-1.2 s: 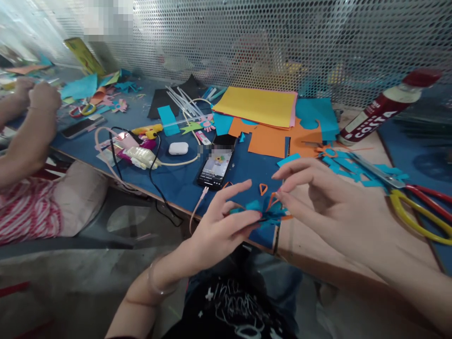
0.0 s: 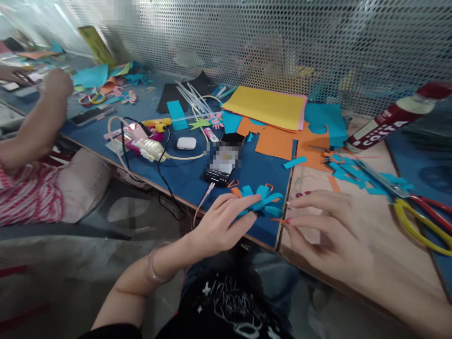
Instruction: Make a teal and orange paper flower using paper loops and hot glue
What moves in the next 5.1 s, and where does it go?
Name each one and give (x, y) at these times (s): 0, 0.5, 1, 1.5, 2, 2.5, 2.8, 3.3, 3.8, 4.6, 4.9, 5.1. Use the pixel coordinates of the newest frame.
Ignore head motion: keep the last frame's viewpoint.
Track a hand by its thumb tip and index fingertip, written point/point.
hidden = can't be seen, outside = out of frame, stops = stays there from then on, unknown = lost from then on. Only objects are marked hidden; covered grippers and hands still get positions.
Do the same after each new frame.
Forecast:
teal and orange paper flower: (260, 202) (252, 211) (248, 212) stops
yellow hot glue gun: (158, 124) (158, 124) (158, 124) (154, 124) (161, 72) (270, 187) (333, 253) (321, 262) (316, 260) (306, 252) (265, 158) (185, 110)
orange paper loop: (280, 221) (271, 203) (218, 177) (171, 171) (139, 195) (224, 186) (237, 184) (243, 192) (242, 194) (232, 194) (171, 198) (177, 188)
left hand: (252, 219)/(258, 219) (242, 231)/(244, 238) (230, 185)/(227, 172) (168, 170)/(168, 161) (132, 192)/(135, 193) (220, 183)/(217, 178) (238, 184)/(232, 171) (244, 193)/(236, 173) (244, 195)/(234, 173) (231, 194)/(223, 171) (170, 195)/(157, 172) (171, 188)/(158, 167)
right hand: (291, 217)/(293, 224) (280, 199)/(283, 204) (226, 171)/(233, 173) (139, 112)/(148, 115) (162, 107)/(148, 99) unknown

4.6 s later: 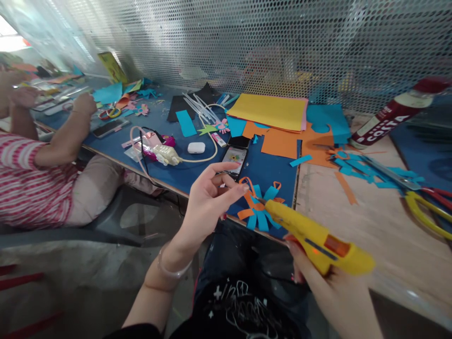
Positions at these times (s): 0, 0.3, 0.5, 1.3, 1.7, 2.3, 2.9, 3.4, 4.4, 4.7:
teal and orange paper flower: (259, 208) (259, 208) (259, 208) (259, 208) (258, 200) (274, 195) (266, 199) (260, 190) (280, 203) (274, 208)
yellow hot glue gun: (319, 242) (273, 154) (197, 117) (187, 133) stops
orange paper loop: (246, 186) (195, 190) (198, 182) (245, 221) (240, 219) (250, 206) (261, 183) (256, 168) (271, 204) (270, 205)
left hand: (246, 186)/(236, 167) (194, 187)/(183, 168) (193, 182)/(181, 165) (237, 224)/(244, 224) (238, 217)/(239, 214) (248, 211)/(239, 202) (259, 184)/(249, 168) (257, 167)/(247, 158) (262, 207)/(259, 192) (264, 209)/(263, 191)
right hand: (293, 247)/(288, 253) (253, 168)/(261, 188) (192, 122)/(197, 135) (275, 231)/(266, 210) (274, 207)/(266, 200) (283, 175)/(279, 178) (264, 178)/(266, 186) (273, 160)/(263, 168) (278, 207)/(269, 200) (280, 213)/(268, 203)

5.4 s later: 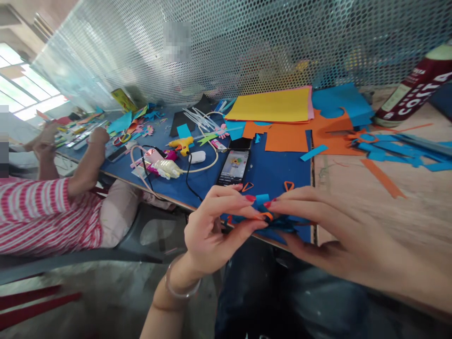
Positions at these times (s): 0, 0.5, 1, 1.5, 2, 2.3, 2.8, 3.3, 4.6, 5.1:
teal and orange paper flower: (275, 218) (275, 219) (277, 220) (279, 222) (278, 225) (276, 225) (273, 214) (273, 213) (231, 185) (238, 193)
orange paper loop: (266, 217) (267, 216) (267, 216) (268, 216) (273, 218) (272, 217) (273, 201) (282, 205) (226, 162) (239, 171)
left hand: (260, 224)/(252, 201) (264, 225)/(256, 202) (262, 224)/(254, 199) (264, 223)/(261, 200) (266, 225)/(266, 199) (269, 233)/(260, 191) (265, 225)/(252, 179) (268, 226)/(254, 181) (229, 189)/(201, 158) (231, 189)/(218, 165)
right hand: (288, 224)/(266, 211) (290, 223)/(268, 211) (286, 225)/(270, 196) (285, 225)/(266, 189) (283, 229)/(261, 192) (282, 229)/(262, 190) (275, 220)/(273, 164) (278, 215)/(274, 160) (295, 166)/(288, 150) (289, 184)/(290, 183)

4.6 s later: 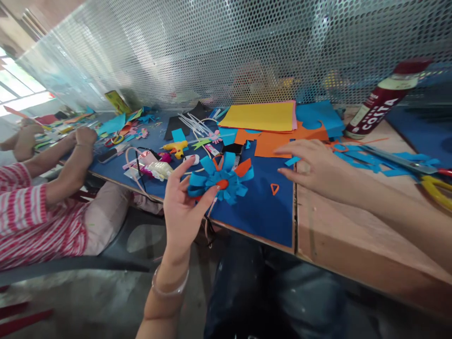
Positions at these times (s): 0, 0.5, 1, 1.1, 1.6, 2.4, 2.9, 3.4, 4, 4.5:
teal and orange paper flower: (222, 184) (228, 193) (267, 214) (270, 210) (273, 215) (273, 215) (274, 216) (274, 215) (268, 199) (283, 233)
orange paper loop: (218, 164) (230, 172) (254, 183) (259, 185) (286, 198) (285, 198) (286, 200) hidden hidden hidden
orange paper loop: (275, 189) (274, 189) (277, 190) (278, 190) (284, 177) (273, 194) (272, 196) (270, 195) (250, 198) (250, 198)
left hand: (221, 188)/(197, 160) (222, 189)/(211, 167) (265, 210)/(254, 183) (267, 205)/(257, 178) (270, 212)/(262, 179) (272, 214)/(261, 178) (272, 215)/(260, 179) (271, 215)/(260, 179) (265, 199)/(253, 178) (268, 243)/(277, 242)
right hand: (278, 170)/(273, 156) (274, 186)/(276, 186) unknown

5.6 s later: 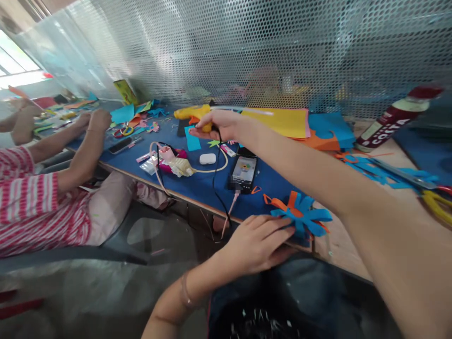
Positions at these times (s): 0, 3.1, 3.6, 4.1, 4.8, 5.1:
yellow hot glue gun: (196, 114) (332, 220) (234, 136) (183, 142) stops
orange paper loop: (268, 200) (253, 204) (167, 180) (187, 189) (279, 214) (363, 253)
left hand: (295, 254)/(298, 233) (256, 203)/(247, 207) (170, 183)/(165, 182) (186, 191)/(185, 191) (256, 206)/(258, 197) (282, 228)/(294, 212)
right hand: (198, 127)/(193, 128) (321, 229)/(310, 218) (227, 143)/(235, 152) (171, 138)/(174, 143) (295, 223)/(293, 220) (398, 265)/(391, 274)

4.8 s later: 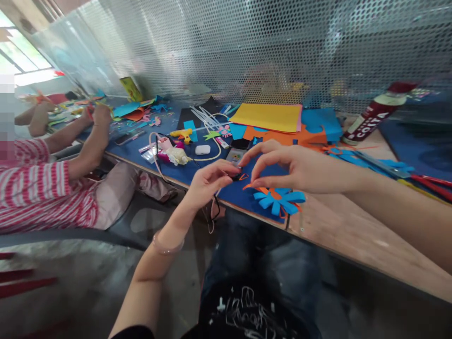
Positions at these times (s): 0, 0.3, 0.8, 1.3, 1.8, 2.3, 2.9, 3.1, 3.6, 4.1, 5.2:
teal and orange paper flower: (276, 198) (277, 197) (285, 192) (293, 169) (293, 175) (296, 186) (306, 199) (308, 202) (307, 202) (307, 203) (302, 163)
orange paper loop: (249, 186) (317, 217) (317, 224) (325, 173) (315, 174) (310, 181) (318, 204) (314, 207) (310, 205) (309, 203) (295, 147)
left hand: (232, 180)/(235, 175) (258, 205)/(269, 191) (276, 196)/(285, 194) (300, 161)/(303, 160) (297, 162)/(318, 164) (296, 171)/(310, 176) (304, 184)/(306, 189) (305, 186)/(307, 192) (305, 187)/(306, 194) (305, 187)/(306, 195) (293, 141)/(298, 141)
right hand: (254, 187)/(257, 189) (334, 221)/(326, 227) (336, 231)/(329, 231) (335, 176)/(333, 178) (323, 178)/(321, 176) (318, 183)/(316, 183) (330, 207)/(321, 205) (326, 210)/(315, 207) (323, 208)/(314, 204) (319, 205)/(311, 202) unknown

